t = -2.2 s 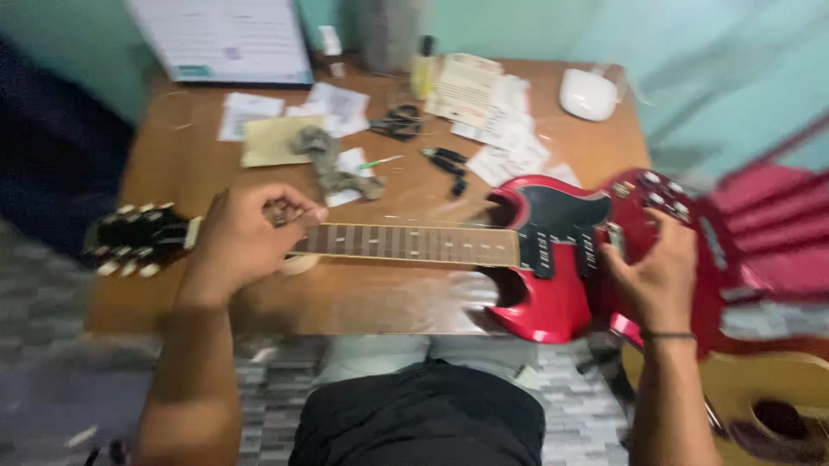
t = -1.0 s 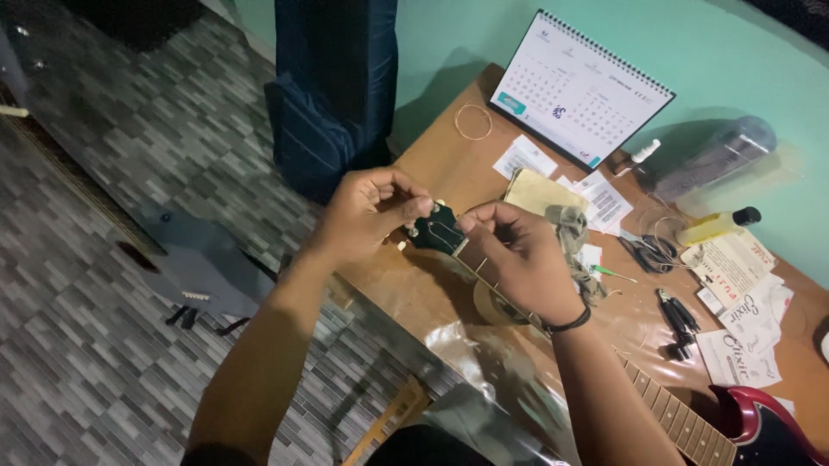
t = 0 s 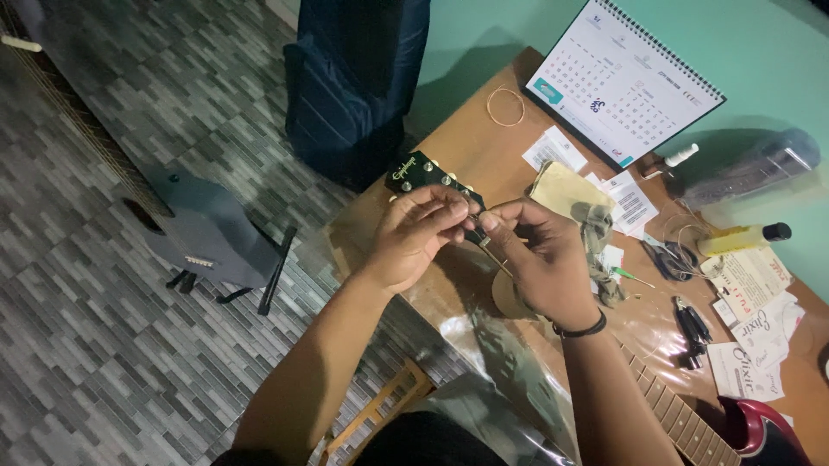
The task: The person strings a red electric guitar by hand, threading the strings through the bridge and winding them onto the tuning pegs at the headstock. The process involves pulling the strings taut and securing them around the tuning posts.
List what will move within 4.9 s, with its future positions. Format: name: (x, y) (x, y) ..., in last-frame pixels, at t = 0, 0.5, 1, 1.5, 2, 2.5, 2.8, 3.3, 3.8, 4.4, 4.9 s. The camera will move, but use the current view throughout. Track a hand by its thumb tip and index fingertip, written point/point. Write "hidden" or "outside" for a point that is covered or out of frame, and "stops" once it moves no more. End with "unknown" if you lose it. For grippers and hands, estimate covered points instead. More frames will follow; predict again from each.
red electric guitar: (706, 452) (706, 452) (706, 452) (706, 452) (706, 452) (706, 452) (710, 451) (703, 444) (697, 440) (712, 457) outside
thin metal guitar string: (475, 219) (467, 224) (445, 238) (418, 224) (423, 203) (441, 199) (459, 203) (470, 208) (480, 216) (471, 208) (687, 208)
left hand: (464, 208)/(466, 203) (459, 198)/(466, 199) (433, 201)/(434, 211) (412, 213)/(410, 219) (420, 195)/(420, 203) (407, 179)/(406, 193) (389, 149)/(387, 139) (383, 149)/(386, 131) (386, 151)/(385, 131) (388, 156)/(383, 132) (490, 111)/(441, 17)
right hand: (483, 217)/(483, 225) (470, 223)/(470, 226) (450, 245)/(453, 245) (427, 224)/(425, 219) (434, 198)/(432, 192) (445, 196)/(447, 198) (466, 202)/(466, 197) (475, 206)/(481, 206) (484, 217)/(490, 221) (475, 211)/(479, 211) (695, 220)/(706, 222)

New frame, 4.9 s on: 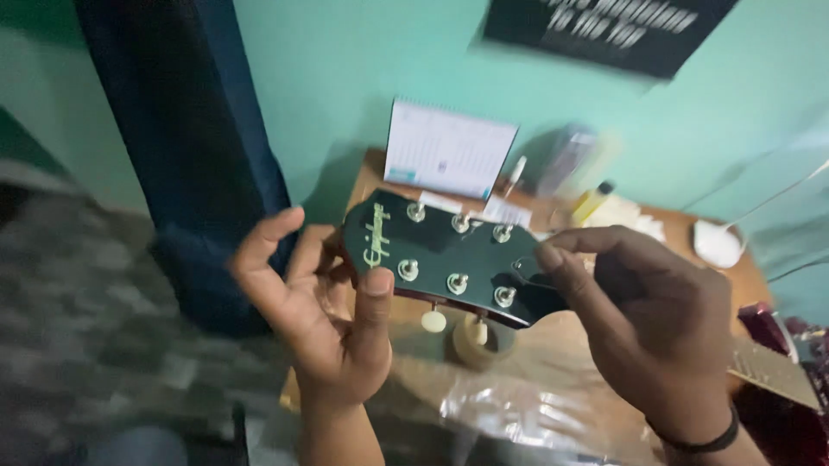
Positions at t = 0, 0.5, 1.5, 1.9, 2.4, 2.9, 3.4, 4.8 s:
red electric guitar: (793, 382) (816, 381) (520, 322) (518, 325) (517, 321) (752, 367) (690, 368) (701, 382)
thin metal guitar string: (540, 247) (567, 242) (558, 267) (556, 268) (551, 262) (483, 261) (408, 292) hidden
left hand: (377, 272)/(303, 225) (412, 250)/(339, 210) (416, 271)/(324, 237) (418, 277)/(317, 237) (409, 283)/(311, 241) (362, 278)/(309, 251) (333, 314)/(306, 292) (386, 295)/(389, 280)
right hand: (549, 254)/(556, 249) (575, 254)/(573, 253) (569, 265)/(569, 284) (569, 268)/(569, 280) (563, 262)/(561, 271) (489, 271)/(492, 265) (416, 302)/(414, 297) (412, 302)/(410, 300)

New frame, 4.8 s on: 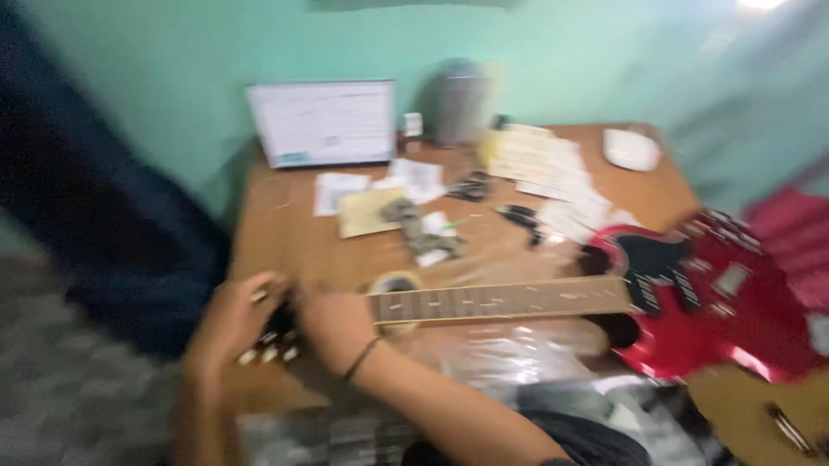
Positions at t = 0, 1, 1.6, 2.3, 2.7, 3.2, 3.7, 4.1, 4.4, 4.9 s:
thin metal guitar string: hidden hidden (293, 296) (292, 299) (294, 299) (293, 302) (295, 300) (292, 294) (297, 293) (364, 299)
left hand: (285, 298)/(288, 281) (297, 286)/(294, 291) (289, 292)/(285, 291) (287, 312)/(283, 305) (286, 311)/(284, 303) (289, 302)/(285, 303) (292, 294)/(286, 296) (282, 278)/(282, 270) (274, 273)/(275, 279) (287, 272)/(288, 263)
right hand: (309, 299)/(310, 296) (309, 320)/(311, 315) (300, 312)/(298, 287) (302, 299)/(312, 281) (304, 298)/(312, 280) (300, 307)/(305, 283) (303, 317)/(300, 295) (298, 312)/(294, 299) (318, 314)/(313, 294) (412, 317)/(406, 298)

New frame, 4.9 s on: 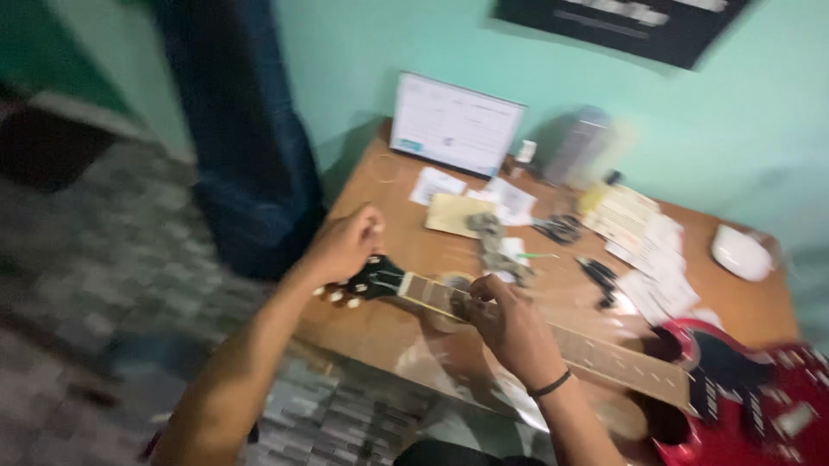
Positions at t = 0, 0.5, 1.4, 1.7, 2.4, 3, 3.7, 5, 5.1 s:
chrome guitar bridge: (795, 419) (797, 426) (797, 429) (806, 430) (828, 431) outside outside outside outside
thin metal guitar string: (434, 281) (552, 334) (524, 326) (525, 329) (526, 326) (525, 327) (528, 321) (519, 338) (519, 339)
right hand: (472, 314)/(472, 294) outside outside outside outside outside outside outside outside

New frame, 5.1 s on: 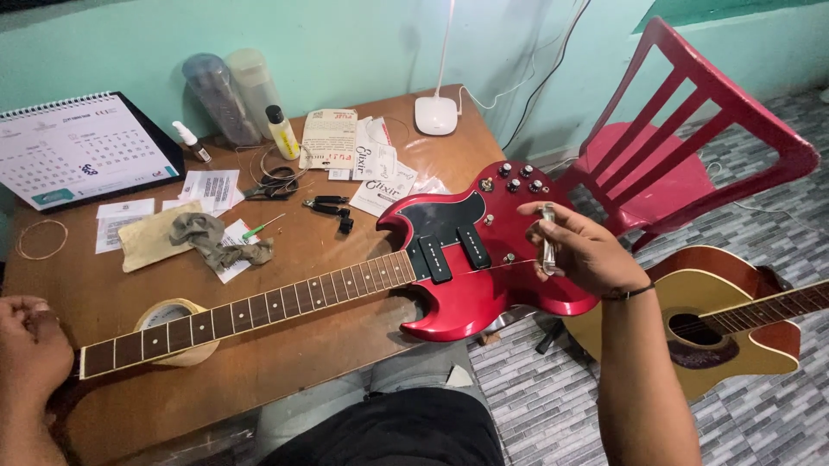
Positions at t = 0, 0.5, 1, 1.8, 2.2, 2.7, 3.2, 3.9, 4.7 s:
chrome guitar bridge: (548, 239) (528, 234) (532, 233) (515, 235) (498, 227) (505, 224) (507, 234) (497, 226) (495, 233)
left hand: (36, 309)/(37, 307) (37, 308)/(36, 306) (35, 311)/(36, 305) (35, 308)/(32, 306) (30, 310)/(28, 306) (6, 331)/(12, 330) (6, 333)/(17, 336) (6, 333)/(8, 331) (3, 334)/(8, 332)
right hand: (541, 226)/(520, 210) (520, 232)/(520, 228) (517, 237)/(535, 235) (506, 230)/(532, 252) (500, 230)/(522, 243) (505, 223)/(514, 213) (503, 224)/(508, 215) (497, 229)/(498, 223) (485, 234)/(496, 231)

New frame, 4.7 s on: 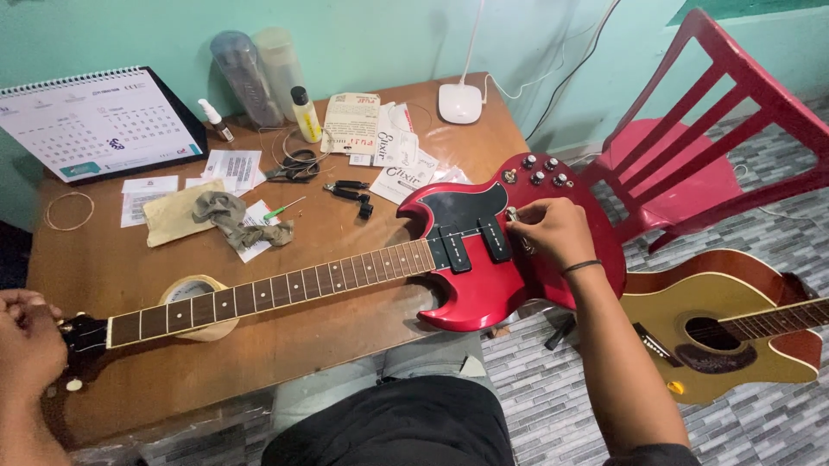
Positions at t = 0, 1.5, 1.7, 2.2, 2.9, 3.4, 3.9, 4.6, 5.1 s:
thin metal guitar string: (321, 277) (60, 331) (48, 333) (53, 330) (48, 326) (26, 331) (4, 323) (30, 314) (43, 310)
left hand: (32, 300)/(36, 299) (3, 319)/(15, 315) outside/(2, 321) (11, 314)/(23, 311) (1, 314)/(12, 311) outside outside (24, 329)/(30, 329) (27, 324)/(37, 328)
right hand: (506, 225)/(516, 223) (81, 331)/(81, 325) (68, 334)/(77, 325) (68, 334)/(69, 329) (75, 320)/(73, 321) (52, 329)/(59, 324) (40, 320)/(46, 317) (36, 304)/(48, 302) (47, 299)/(59, 298)

